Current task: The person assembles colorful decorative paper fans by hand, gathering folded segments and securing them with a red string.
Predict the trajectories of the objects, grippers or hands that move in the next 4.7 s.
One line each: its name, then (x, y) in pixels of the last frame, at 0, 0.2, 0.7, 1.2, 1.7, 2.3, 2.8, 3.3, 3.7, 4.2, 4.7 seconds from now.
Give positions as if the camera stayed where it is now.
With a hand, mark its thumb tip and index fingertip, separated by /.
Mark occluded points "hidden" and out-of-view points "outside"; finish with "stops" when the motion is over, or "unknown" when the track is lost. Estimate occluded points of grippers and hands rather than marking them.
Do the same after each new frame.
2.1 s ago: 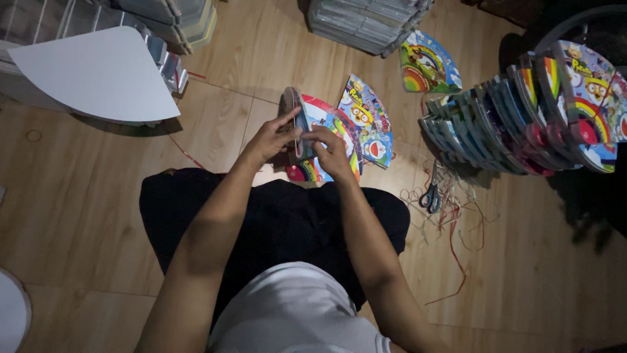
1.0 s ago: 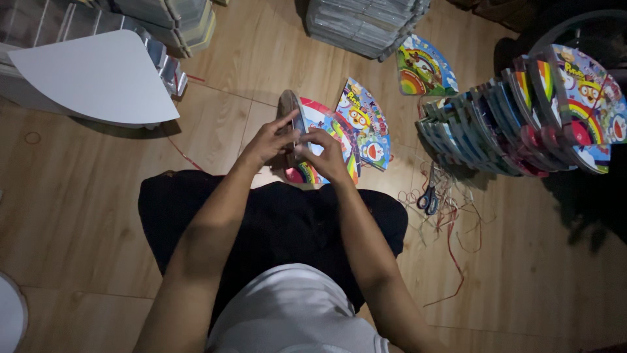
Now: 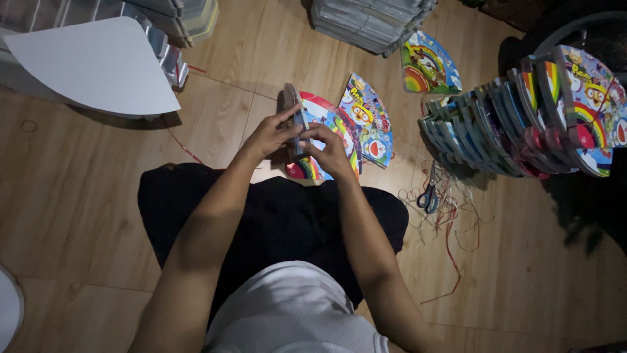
stack of cartoon-printed paper fan segments: (296, 121) (297, 120) (300, 122) (319, 138) (317, 146) (293, 153) (280, 138) (277, 133) (294, 126) (292, 128) (294, 133)
red-edged stack of paper fan segments: (329, 128) (329, 128) (329, 128) (329, 128) (329, 128) (305, 126) hidden hidden hidden hidden hidden
red string: (184, 148) (184, 148) (184, 148) (184, 148) (184, 148) (184, 148) (184, 148) (184, 148) (184, 148) (194, 153) (237, 114)
left hand: (301, 129)/(302, 107) (300, 129)/(300, 107) (306, 131)/(306, 111) (293, 157)/(280, 140) (291, 166)/(285, 146) (265, 145)/(262, 129) (256, 131)/(255, 108) (261, 133)/(257, 105) (240, 131)/(234, 127) (244, 155)/(244, 156) (281, 126)/(279, 132)
right hand: (300, 146)/(302, 138) (309, 141)/(303, 132) (322, 143)/(326, 125) (357, 162)/(365, 157) (346, 159)/(350, 160) (332, 177)/(337, 166) (314, 156)/(319, 145) (301, 149)/(303, 139) (324, 128)/(321, 122) (315, 123)/(316, 126) (282, 126)/(280, 120)

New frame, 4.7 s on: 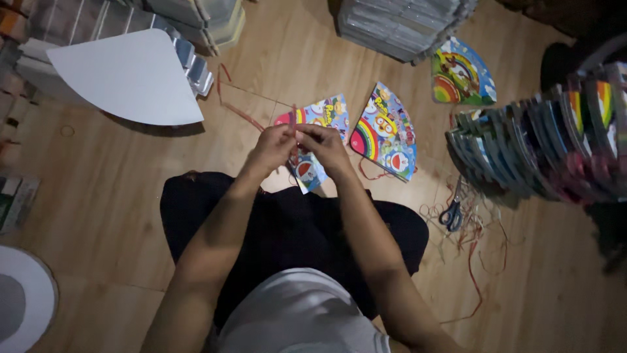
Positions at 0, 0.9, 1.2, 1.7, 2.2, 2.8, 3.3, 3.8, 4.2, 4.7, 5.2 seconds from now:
red string: (257, 124) (312, 156) (312, 160) (326, 144) (326, 143) (314, 145) (318, 149) (328, 136) (329, 126) (324, 142) (320, 128)
left hand: (299, 135)/(298, 140) (311, 153)/(313, 155) (313, 147)/(319, 145) (322, 152)/(326, 161) (313, 137)/(309, 152) (316, 146)/(319, 151) (318, 143)/(315, 151) (320, 130)/(326, 132) (322, 130)/(325, 130) (324, 135)/(323, 143) (316, 127)/(318, 127)
right hand: (301, 135)/(298, 129) (325, 160)/(326, 142) (328, 147)/(326, 148) (361, 132)/(355, 135) (360, 130)/(356, 135) (319, 162)/(316, 138) (321, 155)/(323, 155) (333, 139)/(329, 121) (330, 139)/(332, 114) (318, 148)/(321, 116) (323, 138)/(322, 133)

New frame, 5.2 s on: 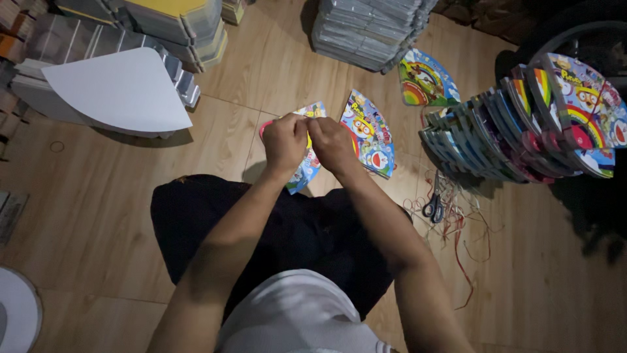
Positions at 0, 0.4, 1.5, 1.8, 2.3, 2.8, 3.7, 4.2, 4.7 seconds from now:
red string: (307, 123) (306, 116) (301, 128) (304, 126) (312, 130) (325, 128) (343, 136) (339, 141) (290, 186)
left hand: (303, 118)/(305, 119) (300, 120)/(304, 123) (292, 122)/(296, 128) (289, 117)/(294, 123) (293, 123)/(293, 125) (305, 130)/(310, 130) (332, 139)/(337, 148) (324, 149)/(327, 152) (305, 135)/(306, 140)
right hand: (311, 131)/(309, 126) (306, 131)/(308, 119) (315, 135)/(312, 132) (321, 132)/(312, 133) (351, 122)/(344, 129) (371, 106)/(364, 112) (380, 102)/(374, 108) (383, 106)/(376, 112) (376, 106)/(367, 102)

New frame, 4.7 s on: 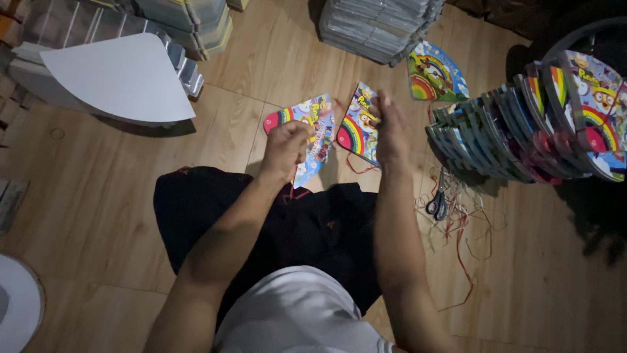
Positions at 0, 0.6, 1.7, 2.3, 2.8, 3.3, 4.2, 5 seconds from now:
stack of cartoon-printed paper fan segments: (306, 133) (306, 133) (302, 113) (299, 80) (291, 98) (294, 98) (295, 92) (292, 73)
red string: (293, 181) (325, 111) (305, 139) (326, 130) (308, 109) (322, 127) (314, 135) (305, 116)
left hand: (310, 130)/(311, 135) (318, 137)/(322, 140) (280, 128)/(279, 135) (290, 121)/(283, 111) (298, 127)/(285, 97) (296, 129)/(299, 109) (297, 122)/(293, 109) (299, 106)/(290, 100)
right hand: (383, 102)/(375, 98) (324, 125)/(320, 124) (310, 148)/(307, 152) (328, 140)/(325, 142) (318, 120)/(315, 127) (326, 113)/(323, 119) (321, 106)/(320, 113) (305, 112)/(300, 116)

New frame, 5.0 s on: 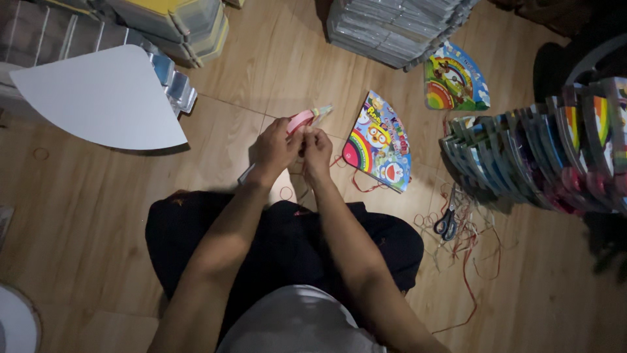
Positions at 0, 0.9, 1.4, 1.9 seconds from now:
stack of cartoon-printed paper fan segments: (291, 135) (286, 129) (321, 230) (292, 152)
red string: (309, 137) (299, 134) (337, 220) (308, 158)
left hand: (302, 130)/(293, 122) (247, 98)/(250, 98) (299, 251)/(314, 233) (298, 199)/(300, 183)
right hand: (309, 130)/(303, 134) (335, 165)/(332, 168) (354, 149)/(358, 145) (320, 142)/(317, 140)

